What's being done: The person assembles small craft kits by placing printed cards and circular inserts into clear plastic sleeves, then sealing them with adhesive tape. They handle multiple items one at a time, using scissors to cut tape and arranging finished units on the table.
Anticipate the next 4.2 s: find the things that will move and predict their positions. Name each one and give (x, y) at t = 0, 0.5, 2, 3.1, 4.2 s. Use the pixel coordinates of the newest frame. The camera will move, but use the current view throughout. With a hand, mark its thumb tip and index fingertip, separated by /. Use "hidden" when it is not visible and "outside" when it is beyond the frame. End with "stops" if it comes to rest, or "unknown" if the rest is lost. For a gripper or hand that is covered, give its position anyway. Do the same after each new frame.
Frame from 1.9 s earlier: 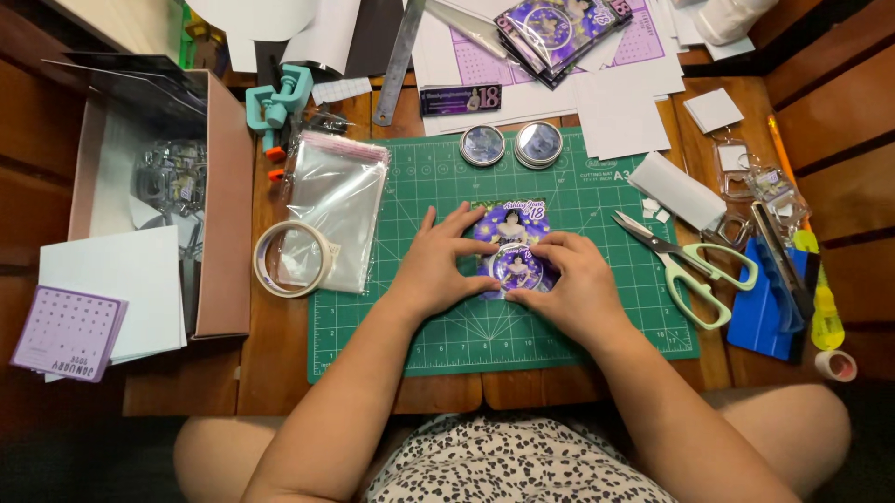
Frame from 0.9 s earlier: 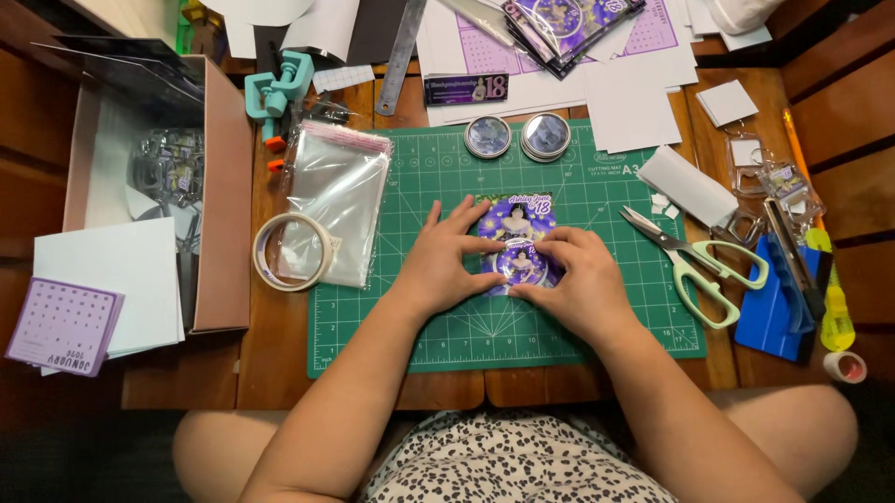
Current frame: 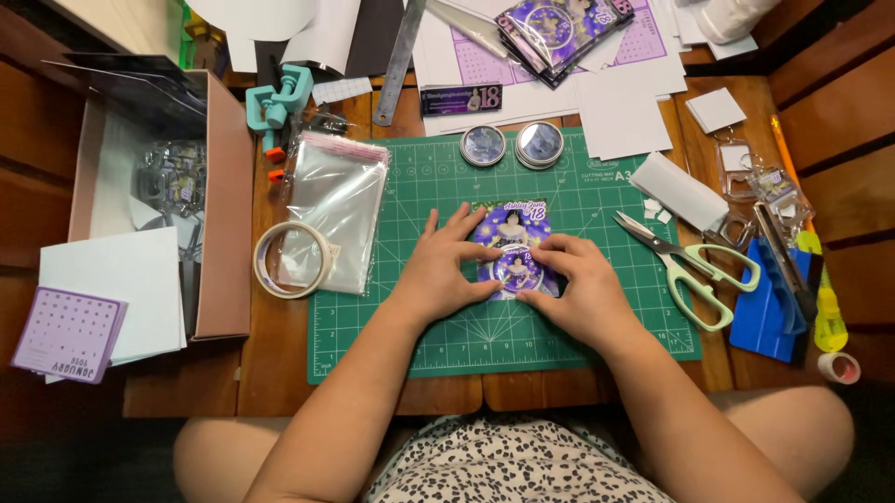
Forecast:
left hand: (497, 289)/(500, 256) (499, 275)/(498, 247) (503, 251)/(522, 233) (516, 263)/(512, 250) (522, 284)/(519, 296)
right hand: (523, 298)/(533, 254) (518, 280)/(509, 250) (362, 102)/(351, 96) (341, 130)/(335, 124) (345, 120)/(326, 101)

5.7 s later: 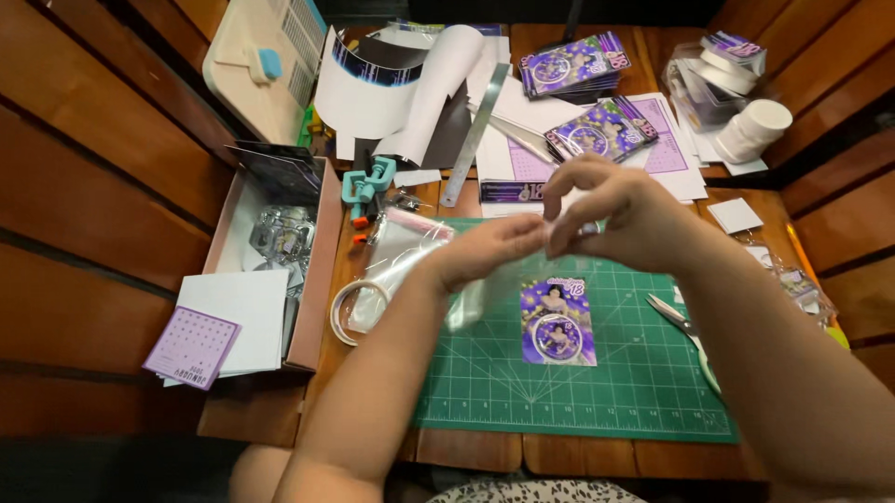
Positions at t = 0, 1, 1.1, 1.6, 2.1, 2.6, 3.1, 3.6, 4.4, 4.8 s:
purple printed photo card: (557, 321) (557, 321) (557, 321) (556, 316) (598, 283) (609, 245) (596, 253) (592, 283) (597, 277) (588, 282)
round purple photo badge: (557, 337) (557, 337) (557, 337) (555, 336) (615, 295) (631, 252) (617, 254) (613, 275) (619, 268) (607, 272)
clear plastic sleeve: (501, 277) (502, 348) (500, 349) (492, 352) (507, 328) (520, 317) stops
left hand: (552, 240)/(554, 231) (506, 310)/(503, 319) (508, 311)/(505, 321) (509, 315)/(506, 325) (509, 298)/(511, 288) (534, 275)/(538, 282) (538, 280)/(538, 286) (542, 292)/(538, 294) (536, 282)/(539, 293) (541, 284)/(548, 262)
right hand: (553, 253)/(554, 250) (604, 328)/(606, 317) (599, 325)/(602, 317) (573, 339)/(582, 324) (612, 291)/(624, 283) (637, 244)/(645, 227) (624, 248)/(629, 223) (616, 269)/(608, 244) (620, 268)/(610, 237) (605, 271)/(591, 242)

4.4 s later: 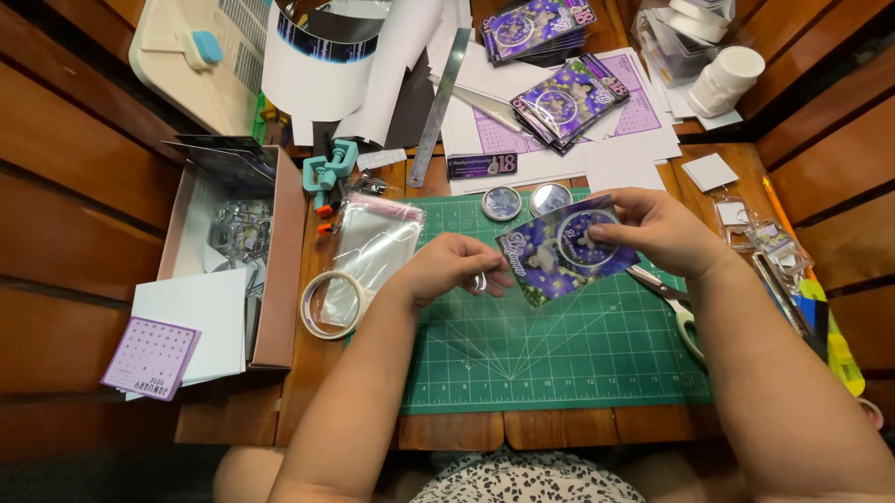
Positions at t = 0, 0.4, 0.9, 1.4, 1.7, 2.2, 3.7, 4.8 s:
purple printed photo card: (566, 249) (557, 255) (555, 261) (554, 262) (552, 258) (534, 248) (529, 279) (515, 282)
round purple photo badge: (587, 238) (575, 242) (571, 246) (570, 248) (568, 243) (541, 226) hidden hidden
clear plastic sleeve: (487, 305) (487, 300) (497, 296) (510, 291) (523, 280) (529, 259) (529, 279) (515, 282)
left hand: (503, 260)/(507, 270) (508, 261)/(514, 237) (518, 249)/(519, 231) (524, 268)/(526, 256) (526, 248)/(528, 239) (517, 220)/(517, 213) (504, 244)/(511, 220) (517, 254)/(512, 235)
right hand: (588, 237)/(576, 206) (572, 242)/(557, 212) (567, 242)/(551, 215) (563, 243)/(547, 216) (558, 238)/(542, 211) (570, 216)/(557, 191) (532, 235)/(534, 202) (513, 256)/(515, 229)

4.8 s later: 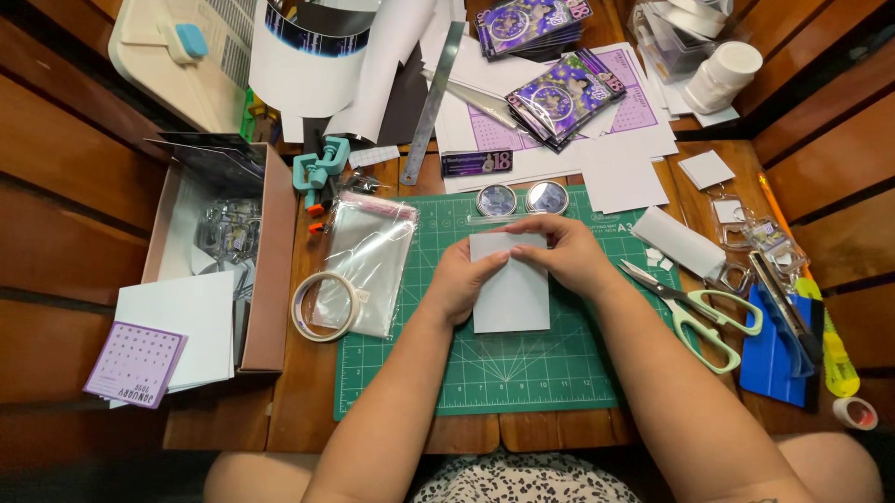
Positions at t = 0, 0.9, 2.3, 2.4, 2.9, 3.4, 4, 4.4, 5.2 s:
purple printed photo card: (510, 282) (510, 286) (509, 293) (509, 294) (506, 300) (508, 301) (508, 299) (510, 300) (515, 295)
clear plastic sleeve: (510, 282) (510, 286) (509, 297) (509, 298) (506, 304) (508, 306) (508, 304) (509, 306) (514, 300)
thin adhesive backing strip: hidden hidden hidden hidden hidden (511, 247) (626, 162) (672, 220) hidden
right hand: (509, 256)/(511, 228) (510, 256)/(512, 231) (510, 226)/(512, 223) (511, 226)/(514, 225) (516, 235)/(515, 229) (508, 230)/(512, 232) (639, 165)/(641, 164) (679, 227)/(680, 223) (612, 224)/(610, 208)

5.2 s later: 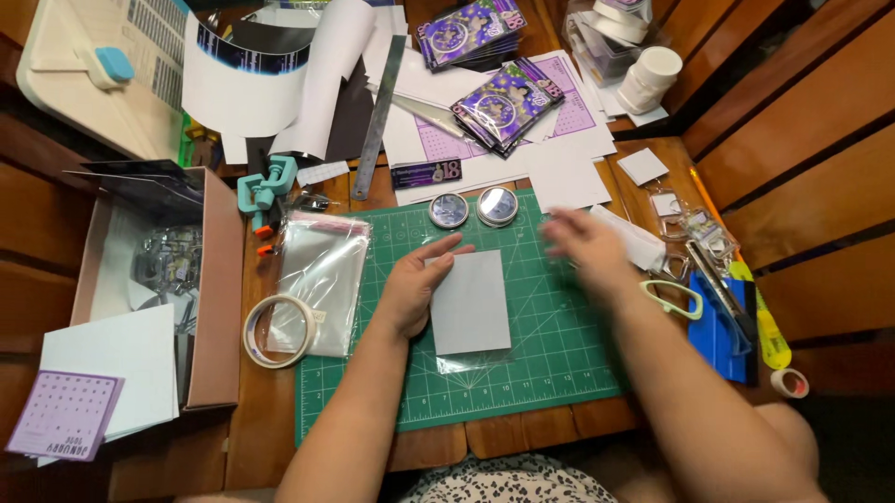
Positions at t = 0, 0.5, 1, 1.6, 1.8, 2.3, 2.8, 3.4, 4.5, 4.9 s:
purple printed photo card: (470, 302) (467, 307) (471, 312) (473, 312) (475, 311) (479, 310) (481, 314) (491, 324) (483, 304) (469, 292)
clear plastic sleeve: (470, 307) (468, 313) (471, 318) (473, 318) (476, 316) (479, 316) (483, 320) (493, 334) (485, 311) (470, 297)
left hand: (455, 258)/(459, 235) (445, 262)/(452, 253) (442, 262)/(445, 257) (442, 262)/(446, 256) (445, 266)/(449, 255) (446, 269)/(452, 256) (448, 271)/(454, 259) (443, 280)/(451, 271) (457, 294)/(441, 274) (448, 267)/(441, 247)
right hand: (556, 225)/(554, 210) (478, 256)/(480, 249) (477, 258)/(477, 252) (477, 259)/(479, 254) (479, 260)/(481, 254) (491, 256)/(490, 251) (497, 258)/(494, 252) (509, 265)/(502, 257) (493, 279)/(507, 256) (500, 272)/(496, 227)

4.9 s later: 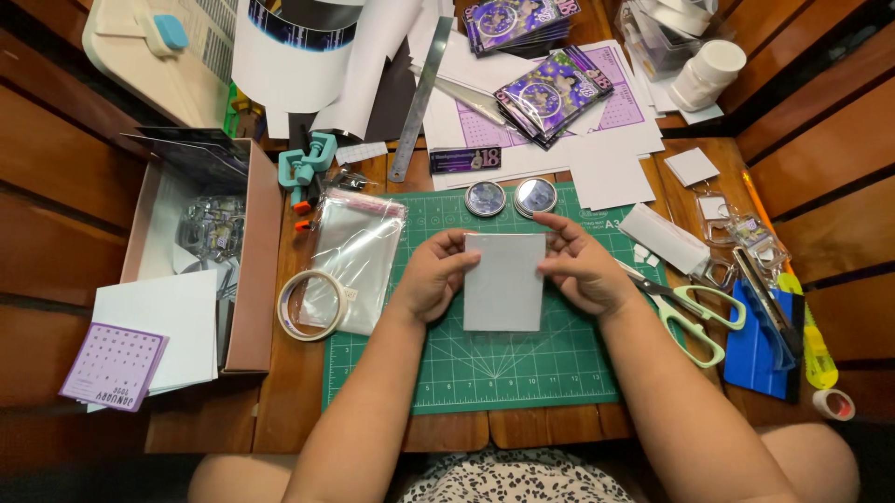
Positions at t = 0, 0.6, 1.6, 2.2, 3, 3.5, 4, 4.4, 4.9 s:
purple printed photo card: (503, 282) (514, 278) (506, 278) (510, 294) (496, 263) (531, 246) (529, 254) (512, 288) (513, 313)
round purple photo badge: hidden hidden hidden hidden hidden (518, 270) (519, 280) (506, 309) (504, 336)
clear plastic sleeve: (503, 286) (514, 282) (506, 282) (511, 299) (500, 267) (531, 246) (529, 254) (512, 285) (513, 310)
left hand: (484, 255)/(478, 234) (485, 243)/(492, 239) (504, 270)/(490, 242) (485, 238)/(495, 244) (470, 250)/(461, 227) (517, 275)/(512, 264) (525, 290)/(515, 273) (496, 231)/(508, 225) (510, 239)/(514, 240)
right hand: (536, 264)/(536, 218) (547, 233)/(549, 231) (550, 244)/(549, 210) (523, 241)/(526, 223) (555, 285)/(542, 251) (565, 219)/(570, 202) (570, 208)/(570, 203) (544, 239)/(544, 233) (530, 266)/(529, 251)

